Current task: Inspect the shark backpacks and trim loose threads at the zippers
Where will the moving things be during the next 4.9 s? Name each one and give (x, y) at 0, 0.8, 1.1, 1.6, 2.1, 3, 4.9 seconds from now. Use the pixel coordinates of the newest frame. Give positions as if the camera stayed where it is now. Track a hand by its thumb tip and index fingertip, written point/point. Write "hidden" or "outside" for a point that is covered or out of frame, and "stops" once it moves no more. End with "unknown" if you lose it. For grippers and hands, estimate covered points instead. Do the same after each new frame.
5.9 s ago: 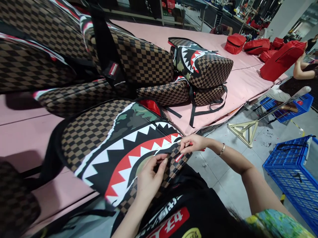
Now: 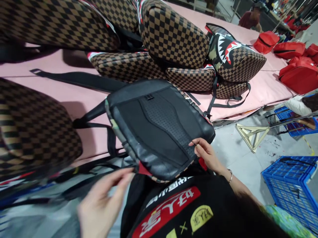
checkered shark backpack with black back panel: (159, 129) (163, 132) (165, 133) (165, 136) (166, 137) (164, 138) (164, 123)
red-handled thread snips: (200, 155) (193, 177) (185, 180) (179, 184) (187, 160) (146, 137) hidden
right hand: (197, 146)/(192, 146) (190, 183)/(189, 175) (186, 187)/(184, 179) (181, 191)/(178, 182) (184, 165)/(184, 159) (143, 142)/(146, 135) unknown

